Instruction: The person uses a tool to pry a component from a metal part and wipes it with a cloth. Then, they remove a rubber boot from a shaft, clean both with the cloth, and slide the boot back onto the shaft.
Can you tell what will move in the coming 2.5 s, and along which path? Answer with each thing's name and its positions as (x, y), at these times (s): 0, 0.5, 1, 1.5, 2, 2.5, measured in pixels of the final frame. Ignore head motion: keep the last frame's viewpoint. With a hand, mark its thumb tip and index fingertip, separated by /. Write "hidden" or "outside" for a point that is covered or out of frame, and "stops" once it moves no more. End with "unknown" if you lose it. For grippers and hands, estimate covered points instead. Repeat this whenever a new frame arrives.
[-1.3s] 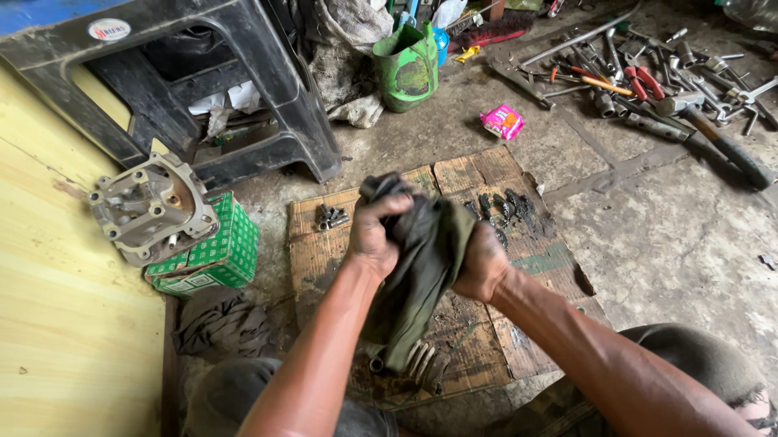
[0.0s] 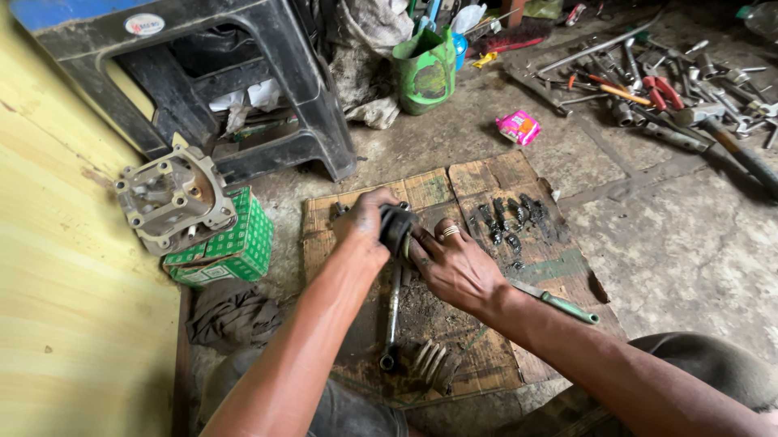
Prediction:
olive green cloth: (413, 249) (437, 292) (444, 256) (467, 250) (441, 263) (419, 295)
dark metal joint housing: (395, 226) (414, 223) (416, 211) (393, 210) (399, 223) (410, 225)
left hand: (394, 201)/(391, 205) (409, 203)/(395, 183) (422, 188)/(413, 198) (377, 186)/(381, 183) (391, 192)/(392, 198) (416, 208)/(401, 206)
right hand: (430, 260)/(412, 239) (453, 252)/(433, 238) (454, 242)/(428, 232) (477, 215)/(456, 203) (455, 230)/(433, 215) (434, 263)/(413, 247)

